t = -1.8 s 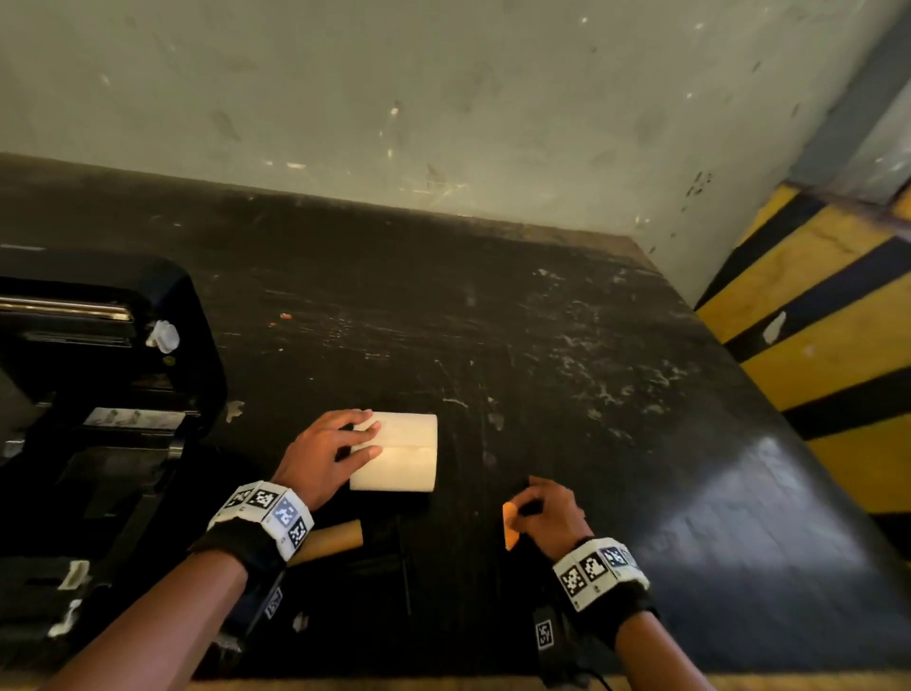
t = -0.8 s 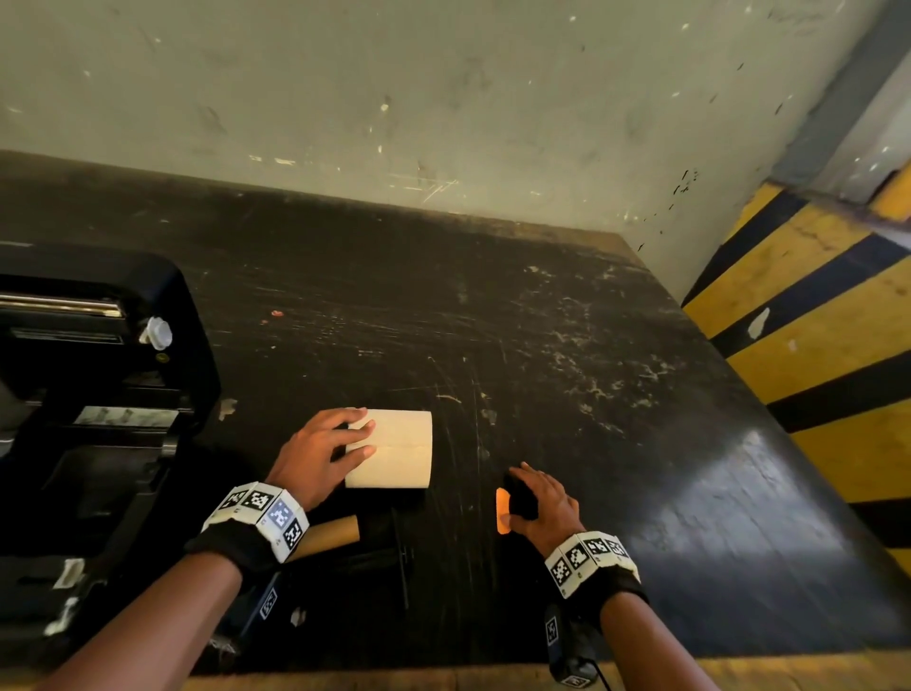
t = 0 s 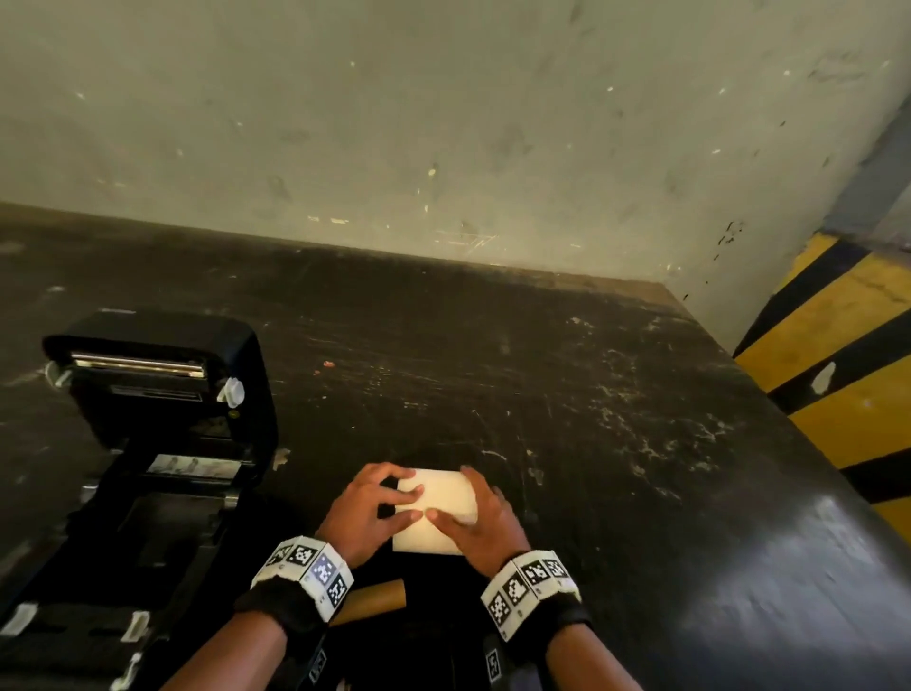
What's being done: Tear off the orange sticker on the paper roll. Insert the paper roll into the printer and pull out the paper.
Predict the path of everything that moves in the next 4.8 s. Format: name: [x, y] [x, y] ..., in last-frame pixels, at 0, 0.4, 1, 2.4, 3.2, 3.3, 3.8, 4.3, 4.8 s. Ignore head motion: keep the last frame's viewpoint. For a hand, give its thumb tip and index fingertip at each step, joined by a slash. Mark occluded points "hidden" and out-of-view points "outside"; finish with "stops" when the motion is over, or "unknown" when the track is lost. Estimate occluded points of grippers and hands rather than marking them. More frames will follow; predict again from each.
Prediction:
black roll spindle: [416, 633] [416, 633] [416, 633] [521, 544] [490, 508] [484, 504] hidden hidden hidden
left hand: [421, 516]/[426, 491] [418, 511]/[426, 490] [415, 520]/[422, 488] [401, 528]/[419, 479] [410, 523]/[424, 478] [414, 518]/[427, 472] [420, 505]/[429, 462] [340, 558]/[342, 530] [328, 586]/[318, 550]
right hand: [431, 508]/[461, 464] [437, 520]/[458, 465] [462, 514]/[461, 463] [553, 539]/[571, 539] [499, 511]/[504, 502] [490, 511]/[488, 499] [456, 491]/[465, 458] [459, 501]/[469, 457] [458, 502]/[469, 457]

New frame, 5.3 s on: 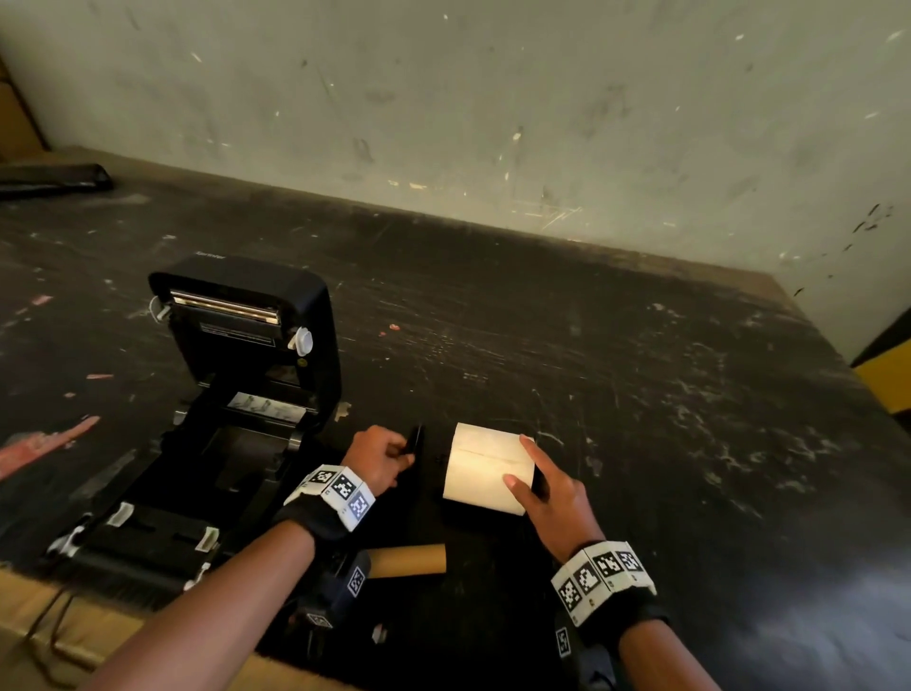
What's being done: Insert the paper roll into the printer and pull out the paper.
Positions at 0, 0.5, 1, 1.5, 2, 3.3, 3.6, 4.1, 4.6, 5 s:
white paper roll: [488, 469] [489, 466] [489, 465] [491, 467] [489, 454] [178, 438] [183, 443] [185, 466] [197, 447] [202, 452]
black spindle end disc: [414, 452] [443, 450] [445, 452] hidden hidden hidden hidden hidden hidden hidden
left hand: [413, 457]/[409, 449] [434, 465]/[445, 439] [437, 465]/[455, 421] [472, 473]/[465, 419] [462, 475]/[461, 403] [148, 462]/[173, 394] [150, 469]/[175, 399] [153, 486]/[182, 418] [162, 470]/[186, 406] [159, 473]/[187, 424]
right hand: [510, 476]/[524, 433] [508, 473]/[523, 431] [508, 471]/[522, 429] [506, 480]/[524, 431] [501, 492]/[530, 429] [174, 466]/[226, 397] [182, 474]/[234, 405] [189, 492]/[237, 429] [202, 476]/[249, 413] [213, 488]/[246, 430]

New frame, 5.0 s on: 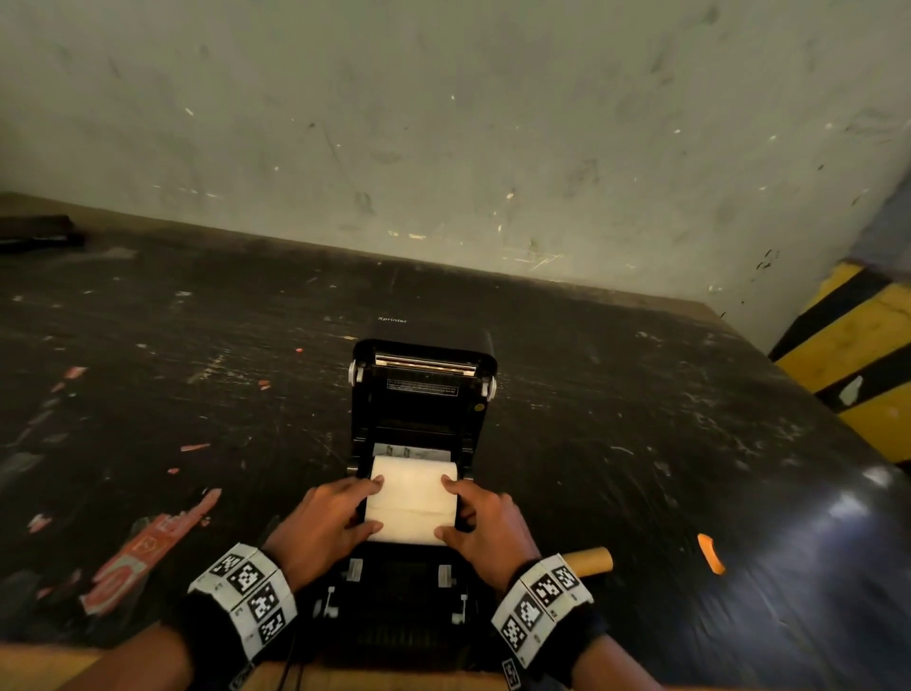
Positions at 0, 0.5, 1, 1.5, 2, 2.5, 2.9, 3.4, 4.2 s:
left hand: [382, 524]/[385, 475] [389, 519]/[387, 499] [378, 529]/[381, 504] [373, 527]/[381, 505] [370, 539]/[377, 500] [370, 532]/[372, 491] [373, 540]/[378, 494] [368, 544]/[378, 492] [368, 546]/[374, 489]
right hand: [434, 529]/[440, 473] [446, 534]/[439, 501] [451, 528]/[442, 501] [449, 540]/[443, 500] [443, 535]/[459, 518] [446, 540]/[459, 530] [440, 548]/[455, 538] [437, 552]/[451, 539] [442, 553]/[462, 540]

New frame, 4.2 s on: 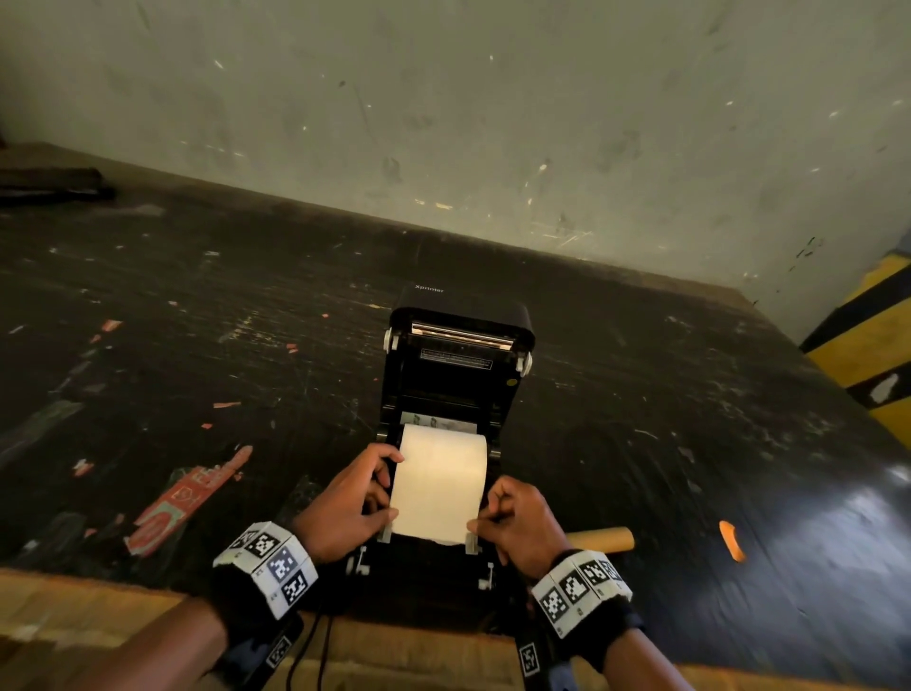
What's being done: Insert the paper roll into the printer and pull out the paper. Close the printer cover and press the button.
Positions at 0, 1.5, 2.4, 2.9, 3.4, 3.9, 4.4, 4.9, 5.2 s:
white paper roll: [440, 479] [448, 470] [442, 478] [445, 484] [453, 489] [449, 512] [437, 681] stops
left hand: [398, 511]/[406, 456] [397, 506]/[396, 475] [394, 512]/[403, 477] [408, 590]/[418, 559] [408, 586]/[409, 585] [395, 647]/[397, 640] [418, 519]/[415, 517] [429, 304]/[418, 299] [414, 332]/[418, 328]
right hand: [469, 523]/[490, 511] [468, 519]/[485, 510] [470, 522]/[483, 498] [441, 600]/[437, 557] [452, 586]/[443, 577] [445, 640]/[442, 643] [474, 502]/[469, 511] [521, 325]/[520, 312] [535, 348]/[524, 362]

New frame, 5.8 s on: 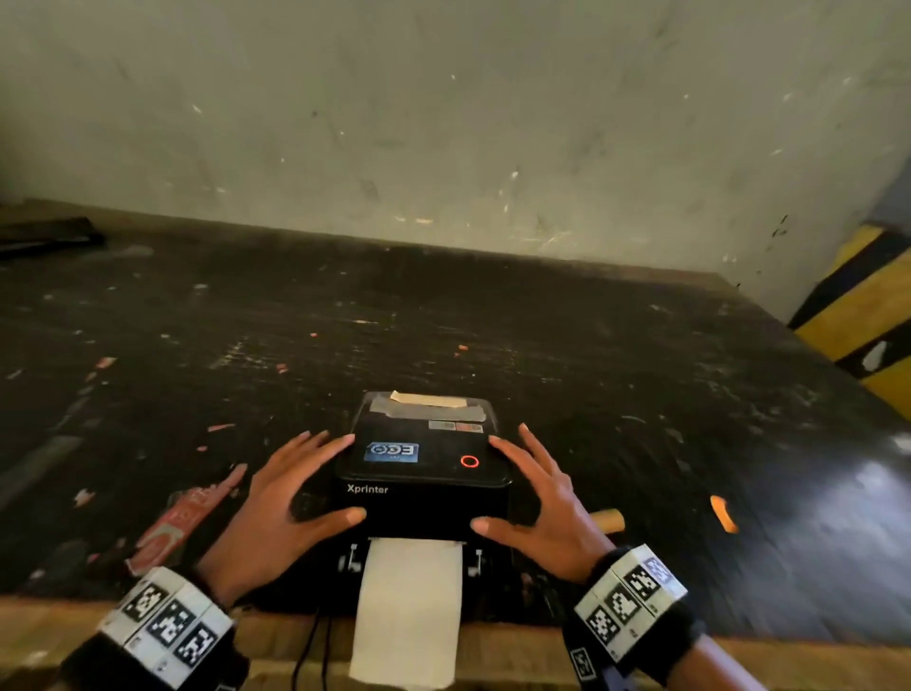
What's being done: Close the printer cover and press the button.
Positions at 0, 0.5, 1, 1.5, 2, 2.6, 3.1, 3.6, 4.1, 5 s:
black label printer cover: [423, 445] [420, 476] stops
left hand: [364, 513]/[357, 434] [362, 565]/[353, 464] [366, 579]/[349, 478] stops
right hand: [476, 530]/[490, 437] [457, 569]/[479, 462] [454, 581]/[477, 476] [456, 585]/[479, 482] stops

